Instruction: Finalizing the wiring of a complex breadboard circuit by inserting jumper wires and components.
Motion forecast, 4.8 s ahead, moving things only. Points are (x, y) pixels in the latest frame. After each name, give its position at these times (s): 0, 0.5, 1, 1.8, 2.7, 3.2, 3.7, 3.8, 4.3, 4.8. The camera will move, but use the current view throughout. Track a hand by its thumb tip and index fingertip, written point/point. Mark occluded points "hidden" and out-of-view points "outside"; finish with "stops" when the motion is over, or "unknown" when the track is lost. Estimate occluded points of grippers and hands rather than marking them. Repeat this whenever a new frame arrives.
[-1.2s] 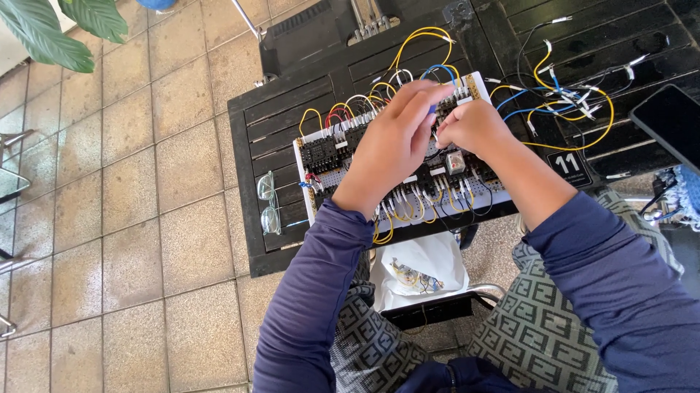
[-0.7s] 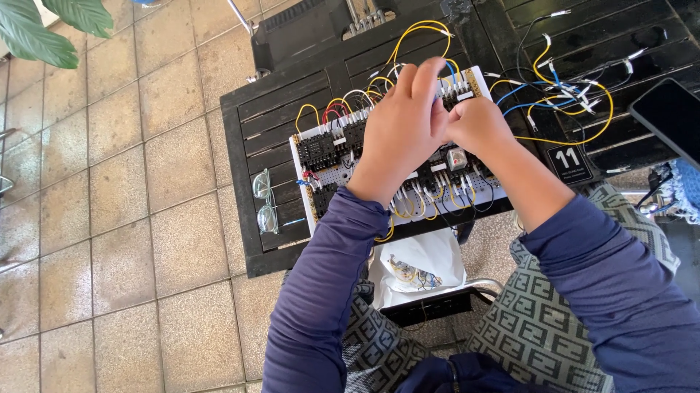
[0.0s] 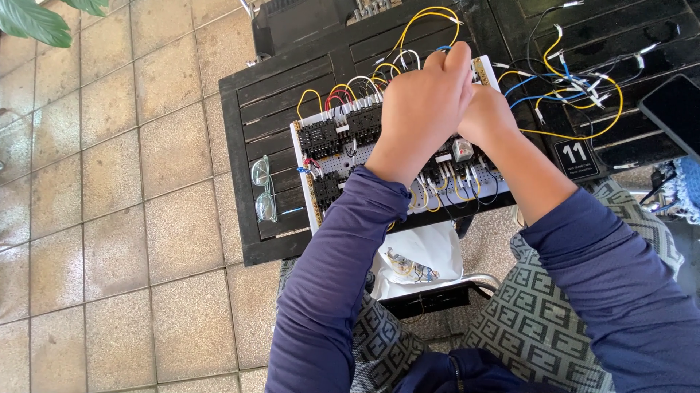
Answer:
left hand: (467, 76)/(452, 69) (459, 82)/(445, 62) (465, 85)/(462, 65) (460, 90)/(458, 42) (469, 80)/(455, 71) (463, 81)/(456, 56) (460, 79)/(449, 66) (468, 78)/(447, 57) (463, 83)/(456, 65) (442, 95)/(448, 30)
right hand: (459, 114)/(465, 118) (450, 127)/(464, 116) (458, 105)/(459, 115) (457, 106)/(459, 112) (458, 107)/(461, 115) (456, 105)/(462, 116) (457, 109)/(459, 116) (456, 110)/(462, 121) (458, 113)/(464, 119) (464, 129)/(460, 128)

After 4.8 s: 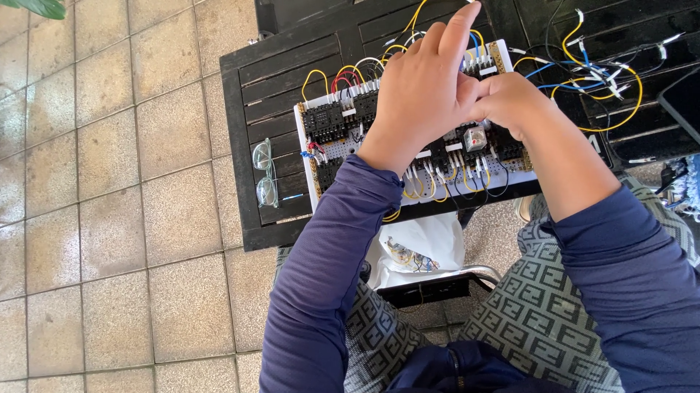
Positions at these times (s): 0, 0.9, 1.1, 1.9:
left hand: (458, 79)/(471, 7) (456, 72)/(459, 38) (460, 72)/(464, 34) (472, 58)/(455, 49)
right hand: (477, 117)/(474, 115) (460, 114)/(466, 119) (463, 115)/(471, 122) (456, 117)/(464, 120)

